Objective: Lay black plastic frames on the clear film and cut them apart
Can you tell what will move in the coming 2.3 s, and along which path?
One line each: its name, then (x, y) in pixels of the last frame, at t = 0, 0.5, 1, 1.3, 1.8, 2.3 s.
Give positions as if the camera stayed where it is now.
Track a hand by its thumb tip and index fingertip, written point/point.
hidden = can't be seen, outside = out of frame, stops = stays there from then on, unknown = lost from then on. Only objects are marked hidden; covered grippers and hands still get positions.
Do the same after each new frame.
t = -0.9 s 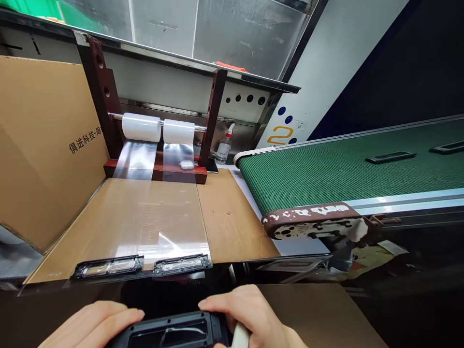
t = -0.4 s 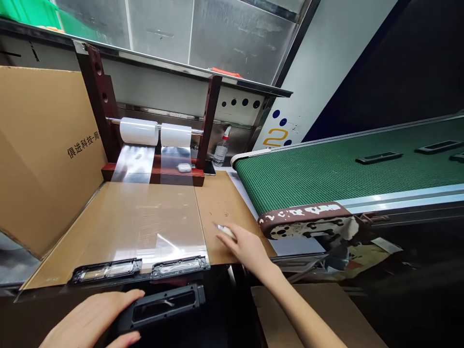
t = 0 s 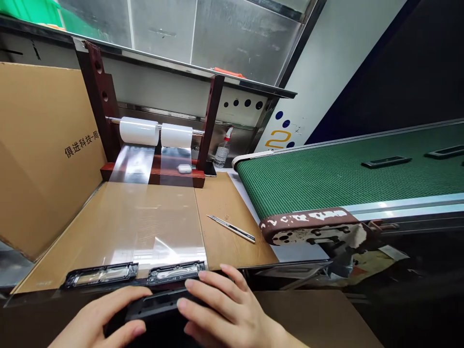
black plastic frame: (165, 303) (174, 257) (190, 227) (187, 241) (176, 248) (174, 248)
clear film strip: (175, 222) (175, 222) (175, 222) (179, 208) (178, 206) (178, 204)
right hand: (189, 329)/(181, 309) (201, 258)/(188, 247) (203, 234)/(201, 219) (202, 247)/(196, 231) (190, 257)/(184, 242) (187, 254)/(181, 241)

